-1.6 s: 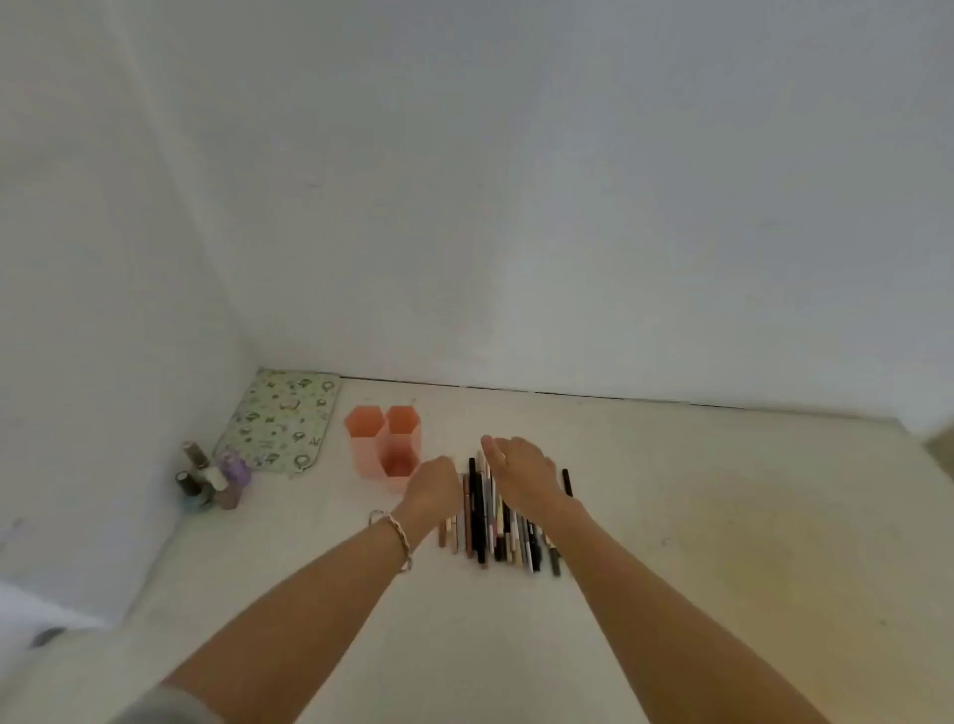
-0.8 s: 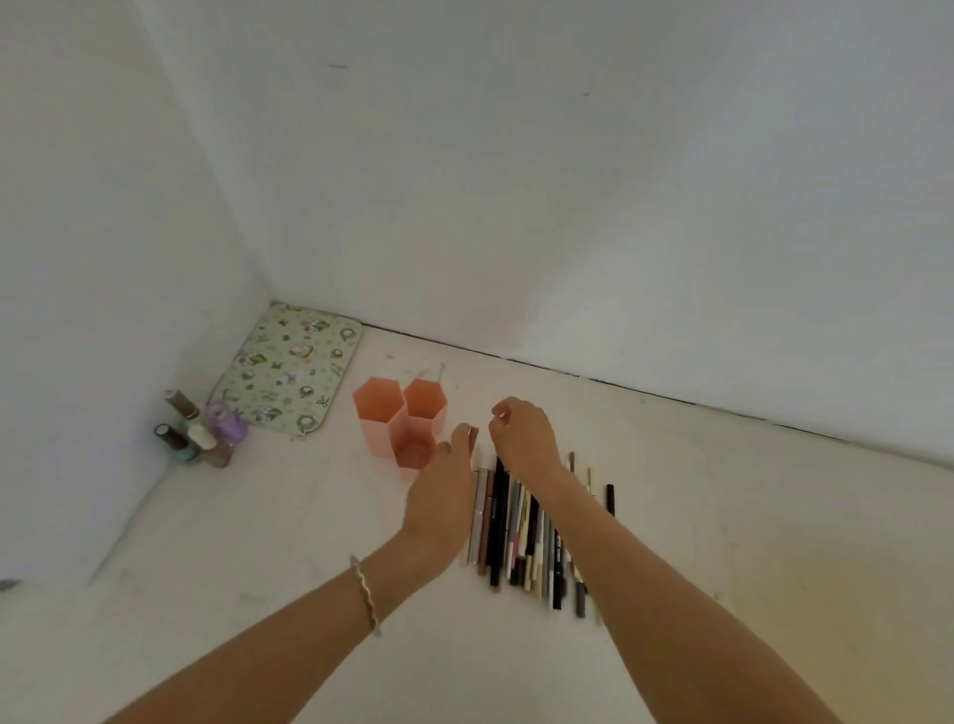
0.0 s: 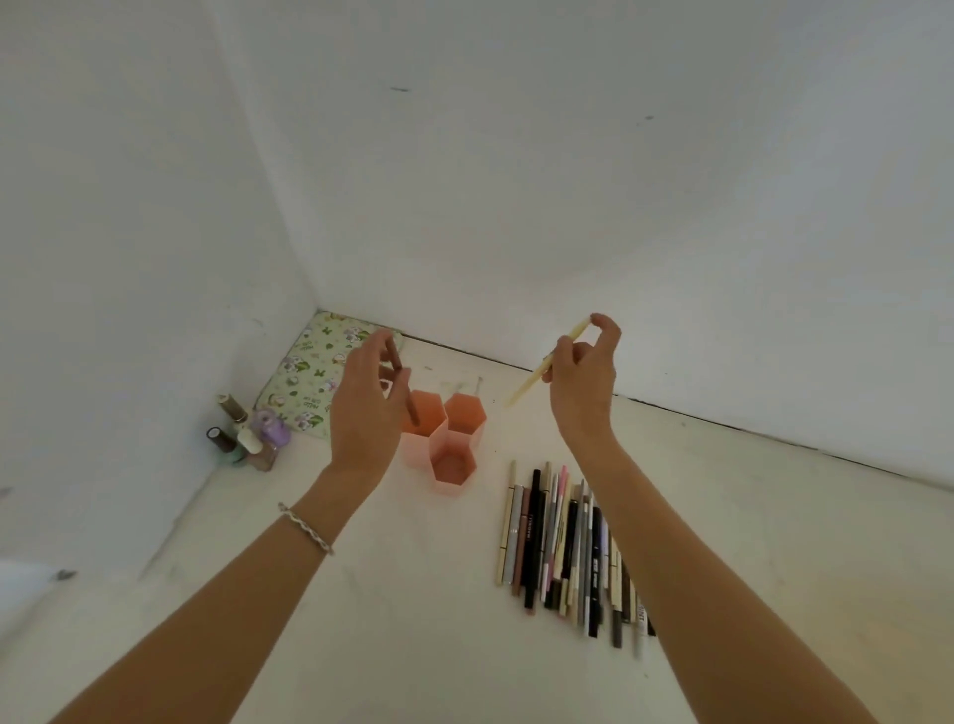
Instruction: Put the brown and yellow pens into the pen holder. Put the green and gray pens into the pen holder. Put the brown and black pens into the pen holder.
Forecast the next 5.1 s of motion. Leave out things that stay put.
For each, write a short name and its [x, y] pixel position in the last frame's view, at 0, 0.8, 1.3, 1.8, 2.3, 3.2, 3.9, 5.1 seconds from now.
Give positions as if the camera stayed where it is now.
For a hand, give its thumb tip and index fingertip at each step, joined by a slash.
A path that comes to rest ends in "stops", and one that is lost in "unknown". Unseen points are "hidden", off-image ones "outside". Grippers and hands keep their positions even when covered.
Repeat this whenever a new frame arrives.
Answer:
short brown pen: [402, 381] [418, 402] [418, 402] hidden hidden hidden hidden hidden
yellow pen: [547, 363] [434, 410] [434, 410] [434, 410] [434, 410] [434, 410] hidden hidden
pale green pen: [505, 522] [505, 522] [524, 482] [487, 407] [408, 384] [415, 390] stops
light gray pen: [513, 534] [513, 534] [515, 544] [518, 553] [540, 401] [410, 420] [410, 420] hidden
rose-brown pen: [522, 540] [522, 540] [522, 540] [522, 540] [522, 540] [509, 578] [481, 422] [420, 416]
black pen: [531, 527] [531, 527] [531, 527] [531, 527] [531, 527] [531, 527] [504, 523] [405, 419]
left hand: [403, 370]/[396, 340] [517, 494]/[521, 490] [511, 497]/[498, 473] [488, 390]/[475, 350] [398, 370]/[389, 330] [517, 497]/[514, 496] [481, 391]/[475, 350] [496, 501]/[503, 507]
right hand: [569, 343]/[583, 324] [564, 393]/[567, 366] [578, 424]/[576, 398] [513, 483]/[523, 490] [561, 355]/[566, 342] [571, 414]/[561, 392] [513, 470]/[516, 457] [527, 417]/[519, 385]

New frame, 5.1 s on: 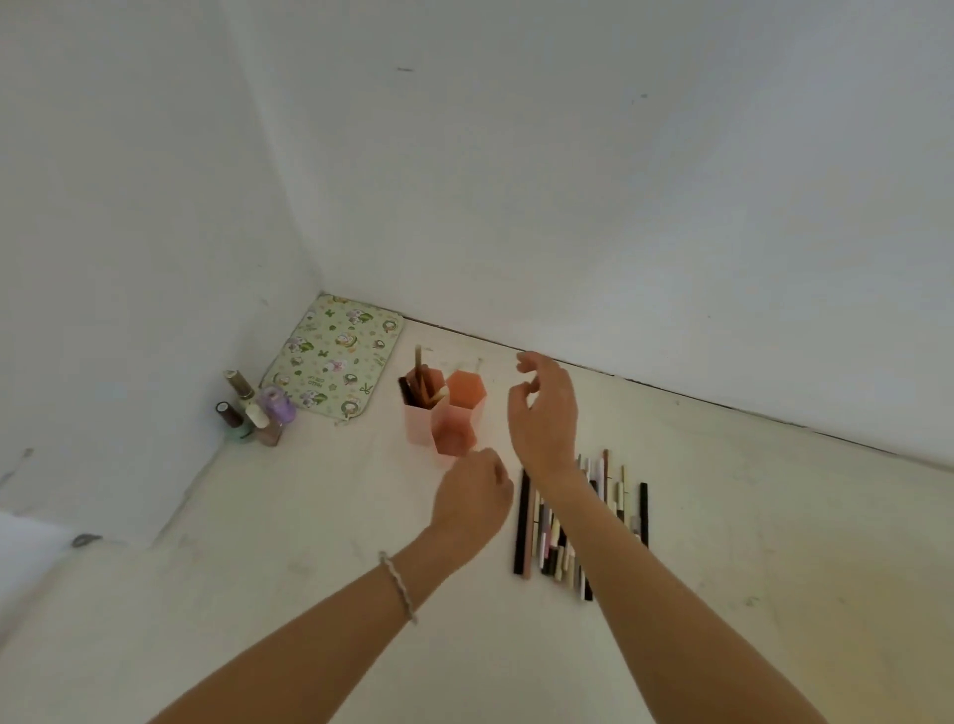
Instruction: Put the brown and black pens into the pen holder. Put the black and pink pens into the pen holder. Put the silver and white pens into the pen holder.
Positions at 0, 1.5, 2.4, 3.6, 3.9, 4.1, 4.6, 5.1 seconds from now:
dusty pink pen: [531, 531] [501, 346] [436, 393] [436, 393] hidden hidden hidden hidden
slim silver-gold pen: [537, 522] [537, 522] [537, 522] [547, 430] [535, 372] [511, 357] hidden hidden
white pen with dark cap: hidden hidden hidden [538, 491] [527, 506] [529, 503] [521, 338] [470, 369]
long black pen: [644, 515] [644, 515] [644, 515] [721, 523] [811, 563] stops
left hand: [495, 473]/[502, 478] [383, 373]/[384, 355] [539, 483]/[524, 472] [533, 431]/[517, 390] [504, 365]/[480, 288] [483, 352]/[457, 284] [410, 380]/[414, 365] [434, 373]/[445, 362]
right hand: [525, 390]/[517, 359] [538, 319]/[541, 310] [614, 414]/[599, 398] [568, 424]/[557, 414] [538, 444]/[538, 447] [535, 440]/[532, 429] [548, 311]/[556, 291] [475, 376]/[467, 354]

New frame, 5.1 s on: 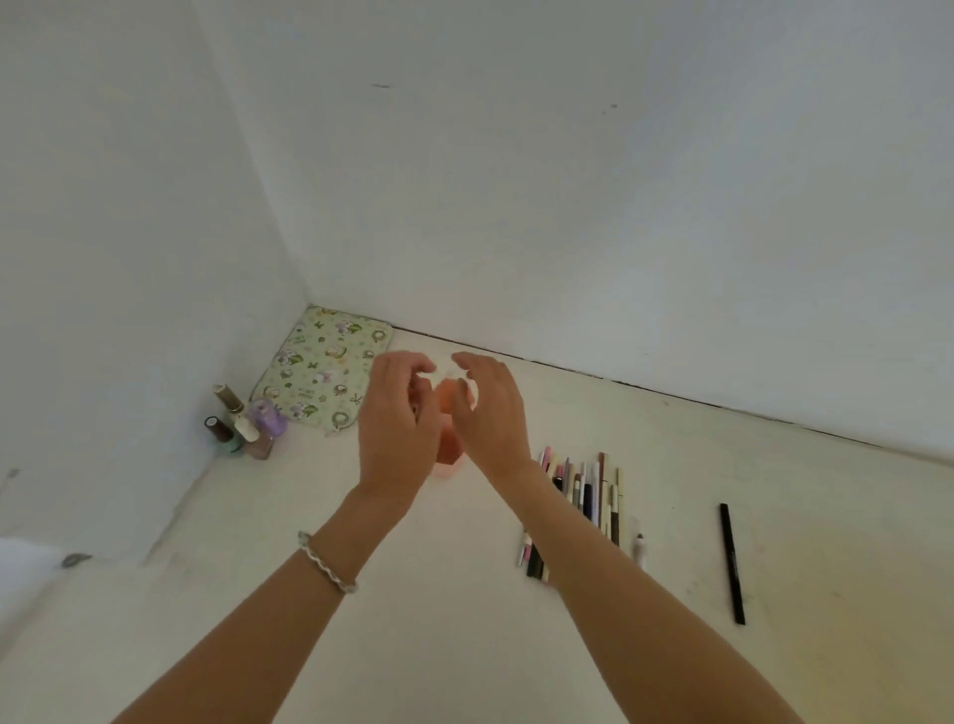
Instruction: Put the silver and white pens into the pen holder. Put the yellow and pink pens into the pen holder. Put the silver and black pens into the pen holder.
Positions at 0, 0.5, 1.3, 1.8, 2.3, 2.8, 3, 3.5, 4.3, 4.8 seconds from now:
white pen with dark cap: [457, 375] [423, 398] hidden hidden hidden hidden hidden hidden hidden hidden
pale yellow pen: [554, 496] [554, 496] [507, 393] [396, 362] [406, 382] [413, 398] [413, 398] hidden hidden hidden
white pen with pink ends: hidden [546, 464] [527, 526] [522, 371] [459, 385] [401, 398] [401, 398] hidden hidden hidden
slim silver pen: [522, 502] [522, 502] [522, 502] [522, 502] [522, 502] [516, 459] [518, 428] [397, 340] [411, 380] hidden
thin greenish-black pen: hidden hidden [537, 514] [537, 514] [537, 514] [537, 514] [537, 514] [517, 455] [426, 376] [429, 388]
dark olive-black pen: hidden hidden hidden [535, 525] [535, 525] [535, 525] [535, 525] [535, 525] [535, 525] [530, 562]
left hand: [418, 380]/[429, 369] [539, 496]/[530, 487] [506, 401]/[479, 333] [396, 360]/[388, 340] [379, 361]/[382, 332] [508, 484]/[501, 464] [521, 439]/[507, 392] [393, 337]/[343, 273] [375, 375]/[377, 344] [536, 497]/[530, 482]
right hand: [461, 382]/[453, 360] [608, 420]/[597, 388] [539, 440]/[541, 453] [566, 310]/[568, 301] [435, 363]/[430, 362] [577, 395]/[564, 382] [554, 429]/[547, 417] [531, 402]/[528, 400] [437, 362]/[427, 350] [594, 391]/[583, 364]

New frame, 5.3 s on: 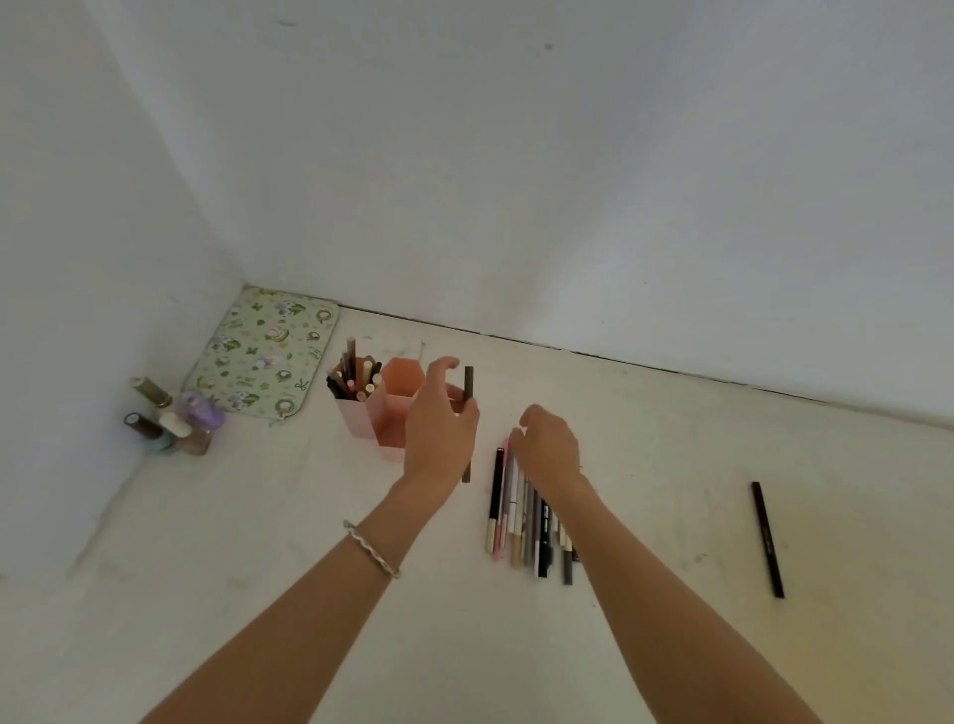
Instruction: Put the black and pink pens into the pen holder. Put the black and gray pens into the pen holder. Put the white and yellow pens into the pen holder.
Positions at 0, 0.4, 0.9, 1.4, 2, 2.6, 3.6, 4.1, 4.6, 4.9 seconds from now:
dark olive-black pen: [468, 422] [467, 402] [308, 327] [344, 361] hidden hidden hidden hidden hidden hidden
white pen with pink ends: [504, 500] [495, 524] [497, 380] [377, 324] [375, 364] stops
black pen with cream cap: [495, 500] [495, 500] [495, 500] [495, 500] [481, 443] [473, 411] [345, 379] [345, 379] hidden hidden
gray pen: [510, 500] [510, 500] [510, 500] [510, 500] [510, 500] [504, 502] [377, 320] [365, 358] stops
white pen: hidden hidden [507, 501] [507, 501] [507, 501] [507, 501] [507, 501] [507, 501] [503, 452] [501, 430]
left hand: [469, 398]/[457, 361] [473, 393]/[460, 353] [309, 326]/[289, 290] [272, 356]/[278, 325] [448, 476]/[437, 444] [479, 416]/[476, 365] [285, 350]/[297, 327] [498, 444]/[498, 426] [516, 479]/[503, 458] [504, 433]/[494, 425]
right hand: [524, 432]/[525, 431] [497, 444]/[494, 442] [530, 324]/[529, 310] [417, 288]/[412, 268] [528, 368]/[513, 353] [507, 438]/[512, 453] [399, 295]/[399, 277] [519, 347]/[505, 316] [580, 397]/[565, 378] [567, 400]/[552, 388]

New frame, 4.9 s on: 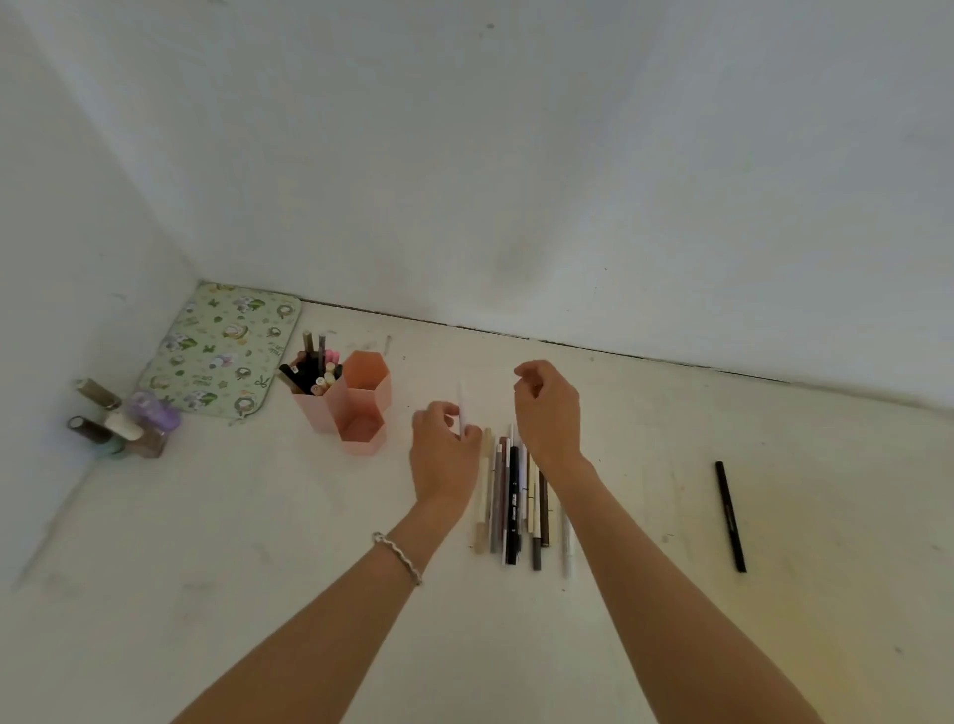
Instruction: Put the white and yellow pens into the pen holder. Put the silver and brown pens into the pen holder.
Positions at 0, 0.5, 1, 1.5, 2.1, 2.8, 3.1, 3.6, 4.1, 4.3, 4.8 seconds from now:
white pen: [461, 418] [410, 381] [246, 314] [289, 361] hidden hidden hidden hidden hidden hidden hidden
cream-yellow pen: [483, 491] [471, 497] [440, 378] [343, 305] [307, 361] [307, 361] [307, 361] hidden hidden hidden hidden
silver-gray pen: [495, 503] [495, 503] [495, 503] [495, 503] [489, 495] [484, 488] [434, 422] [246, 316] [298, 348] hidden hidden
slim silver-white pen: hidden hidden hidden hidden hidden [492, 501] [483, 499] [483, 391] [351, 302] [321, 322] [317, 344]
rose-brown pen: [502, 490] [502, 490] [502, 490] [502, 490] [502, 490] [502, 490] [502, 490] [502, 490] [502, 490] [502, 490] [481, 451]
left hand: [469, 423]/[459, 414] [427, 404]/[401, 341] [242, 301]/[202, 263] [228, 354]/[215, 315] [329, 407]/[327, 392] [489, 456]/[486, 445] [429, 388]/[420, 355] [234, 289]/[192, 249] [184, 346]/[182, 320] [170, 345]/[171, 315] [401, 408]/[414, 396]
right hand: [531, 387]/[516, 375] [482, 424]/[481, 426] [491, 321]/[483, 319] [404, 258]/[399, 243] [385, 347]/[361, 291] [559, 398]/[543, 368] [501, 444]/[501, 454] [488, 357]/[488, 352] [375, 286]/[377, 255] [335, 307]/[329, 282] [448, 368]/[438, 318]

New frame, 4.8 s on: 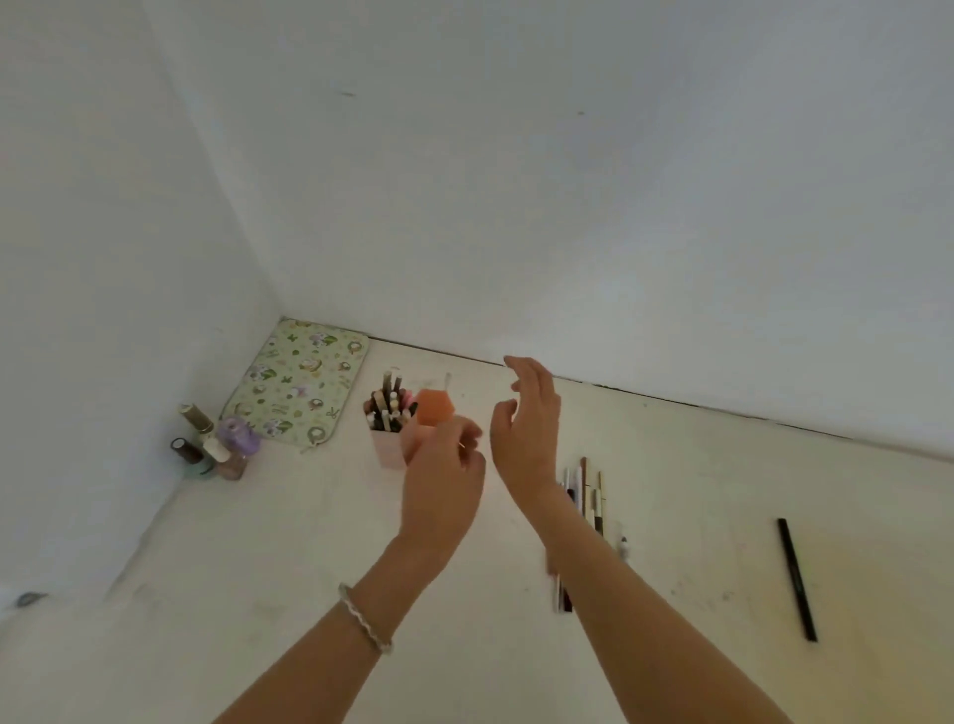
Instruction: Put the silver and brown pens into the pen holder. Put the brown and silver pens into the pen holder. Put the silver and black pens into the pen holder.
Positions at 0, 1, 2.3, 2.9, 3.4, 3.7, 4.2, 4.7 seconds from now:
rose-brown pen: [544, 485] [515, 427] [434, 346] [429, 373] [426, 392] stops
slim silver pen: hidden hidden [537, 420] [469, 367] [437, 387] stops
slim silver pen: [562, 552] [562, 552] [562, 552] [562, 552] [562, 552] [508, 489] [509, 359] [439, 362]
black pen with white lettering: [577, 552] [577, 552] [577, 552] [577, 552] [577, 552] [577, 552] [552, 510] [541, 358]
left hand: [468, 446]/[481, 436] [511, 438]/[507, 386] [428, 350]/[431, 331] [433, 370]/[435, 357] [520, 514]/[496, 508] [509, 494]/[498, 494] [512, 356]/[482, 285] [437, 364]/[429, 351]
right hand: [513, 410]/[506, 363] [570, 472]/[574, 479] [560, 382]/[556, 380] [490, 353]/[487, 348] [551, 410]/[538, 399] [540, 491]/[561, 503] [537, 456]/[548, 470] [563, 352]/[562, 346]

